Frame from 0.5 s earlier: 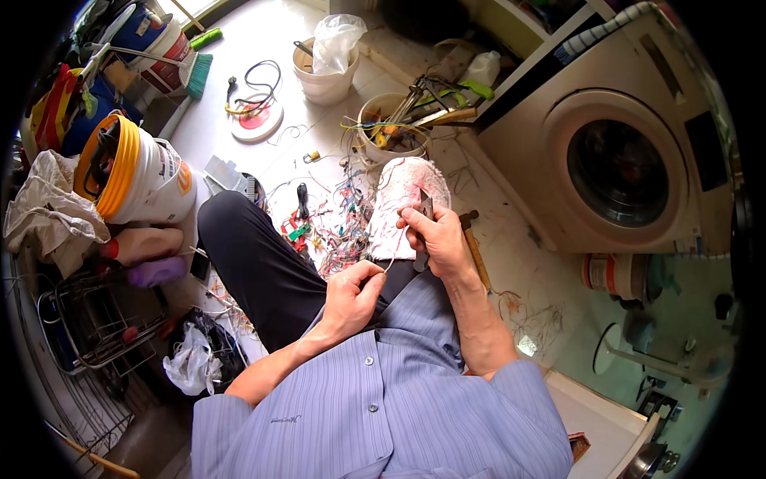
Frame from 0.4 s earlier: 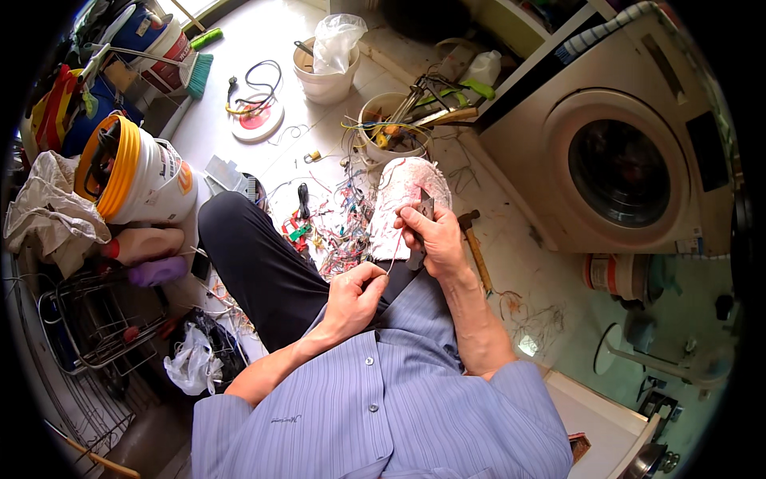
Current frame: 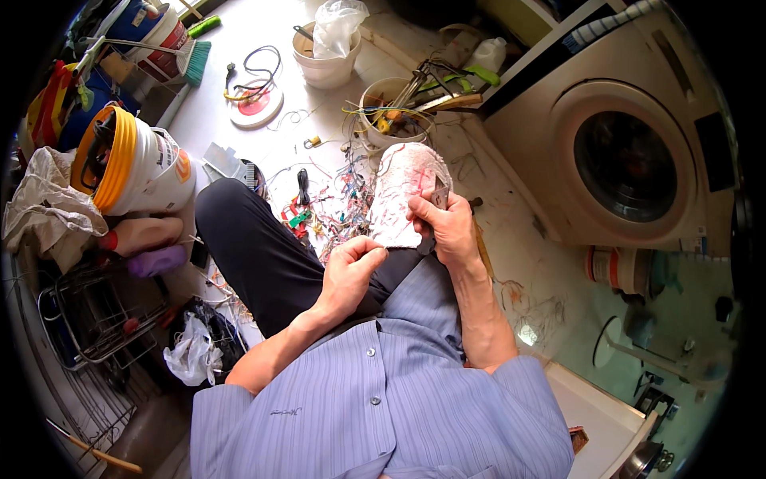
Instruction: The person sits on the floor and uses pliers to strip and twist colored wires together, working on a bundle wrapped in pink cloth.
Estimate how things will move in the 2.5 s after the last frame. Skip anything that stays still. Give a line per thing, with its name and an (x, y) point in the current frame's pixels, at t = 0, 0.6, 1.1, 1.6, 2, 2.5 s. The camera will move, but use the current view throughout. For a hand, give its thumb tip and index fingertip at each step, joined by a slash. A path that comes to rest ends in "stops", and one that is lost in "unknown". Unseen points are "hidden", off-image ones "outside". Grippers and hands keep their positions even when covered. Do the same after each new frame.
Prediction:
dark metal cutting tool: (436, 212) (470, 200) (423, 238) (440, 234) (446, 235) (474, 214)
thin white wire: (400, 234) (414, 226) (401, 234) (407, 234) (406, 231) (388, 248)
left hand: (384, 251)/(386, 256) (394, 234)/(394, 241) (393, 236)/(391, 241) (387, 241)/(386, 245) (384, 239)/(381, 244) (374, 257)/(377, 262)
right hand: (412, 199)/(413, 203) (447, 194)/(457, 209) (417, 240)/(410, 223) (429, 233)/(422, 220) (437, 235)/(432, 227) (473, 212)/(474, 204)

